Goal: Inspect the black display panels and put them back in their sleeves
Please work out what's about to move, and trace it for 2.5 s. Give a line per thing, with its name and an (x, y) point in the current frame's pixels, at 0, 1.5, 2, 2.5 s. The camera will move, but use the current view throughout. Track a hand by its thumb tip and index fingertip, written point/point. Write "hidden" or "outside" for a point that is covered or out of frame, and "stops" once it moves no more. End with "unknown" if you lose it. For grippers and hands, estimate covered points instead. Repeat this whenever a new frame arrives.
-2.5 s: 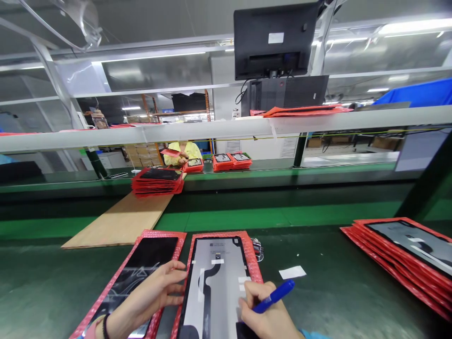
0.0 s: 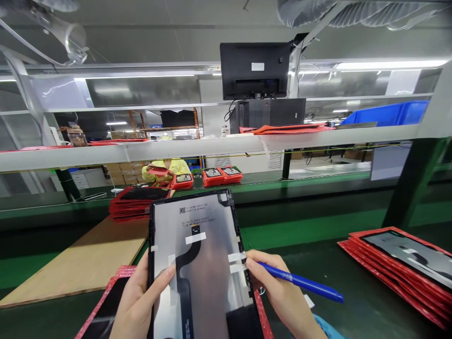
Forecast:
blue pen: (295, 280) (299, 270) (307, 282) (316, 296)
black display panel: (200, 268) (193, 243) (229, 270) (243, 266)
left hand: (178, 257)/(162, 235) (177, 264)/(177, 259) (223, 313)/(241, 305) (186, 266)/(186, 280)
right hand: (247, 261)/(242, 262) (261, 233)/(246, 229) unknown

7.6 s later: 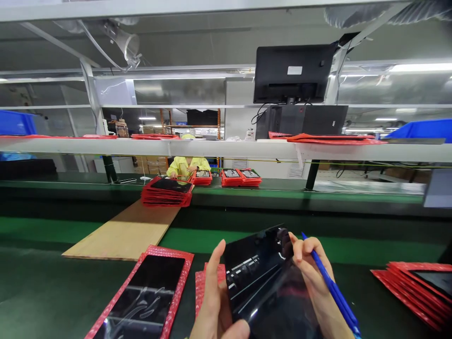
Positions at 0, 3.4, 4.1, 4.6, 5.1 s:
blue pen: (331, 284) (289, 285) (301, 334) outside outside
black display panel: (270, 292) (248, 327) (257, 337) (259, 338) (141, 318)
red bubble-wrap sleeve: (205, 292) (282, 327) (251, 331) (251, 332) (139, 317)
left hand: (244, 309)/(215, 242) (210, 297)/(205, 280) (203, 303)/(190, 314) (209, 301)/(209, 261) (137, 273)/(149, 251)
right hand: (295, 255)/(308, 256) (273, 273)/(271, 273) (270, 297)/(266, 294) (276, 304)/(269, 293) (312, 308)/(295, 316)

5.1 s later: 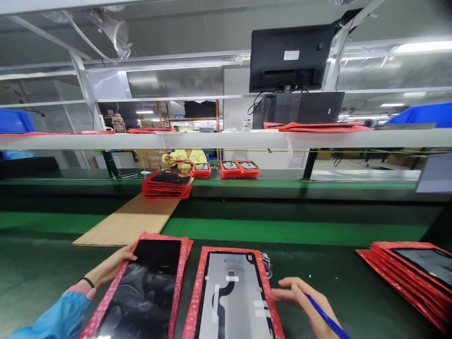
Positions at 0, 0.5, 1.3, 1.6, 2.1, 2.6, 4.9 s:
blue pen: (325, 316) outside (294, 327) (297, 328) (368, 319) (308, 327) (331, 284)
black display panel: (145, 290) (144, 282) (157, 266) stops
red bubble-wrap sleeve: (143, 289) (144, 285) (157, 277) stops
black display panel: (234, 297) (234, 297) (233, 308) (235, 304) (244, 272) (229, 253) (263, 244)
left hand: (141, 256)/(152, 238) (151, 234)/(152, 231) (199, 287)/(200, 274) (224, 293)/(223, 284) (225, 249)/(222, 227) (210, 236)/(201, 217) (208, 233)/(207, 241)
right hand: (294, 279)/(280, 287) (253, 320)/(264, 336) (251, 321)/outside (255, 314)/(265, 329) (319, 255)/(299, 249) (279, 314)/(252, 302) (308, 270)/(274, 248)

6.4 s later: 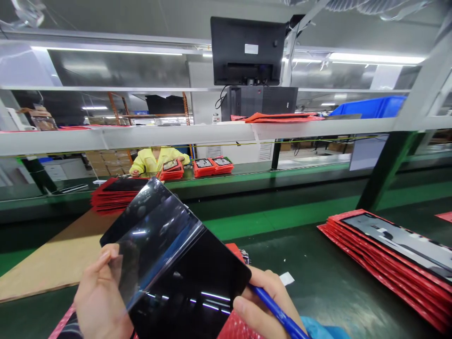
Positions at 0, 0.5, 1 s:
black display panel: (177, 268) (181, 272) (185, 277)

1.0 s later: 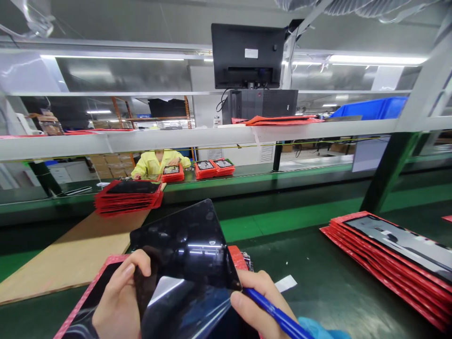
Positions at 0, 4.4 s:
blue pen: (275, 314) (271, 245)
black display panel: (187, 278) (231, 276)
right hand: (232, 295)/(223, 277) (247, 238)/(255, 235)

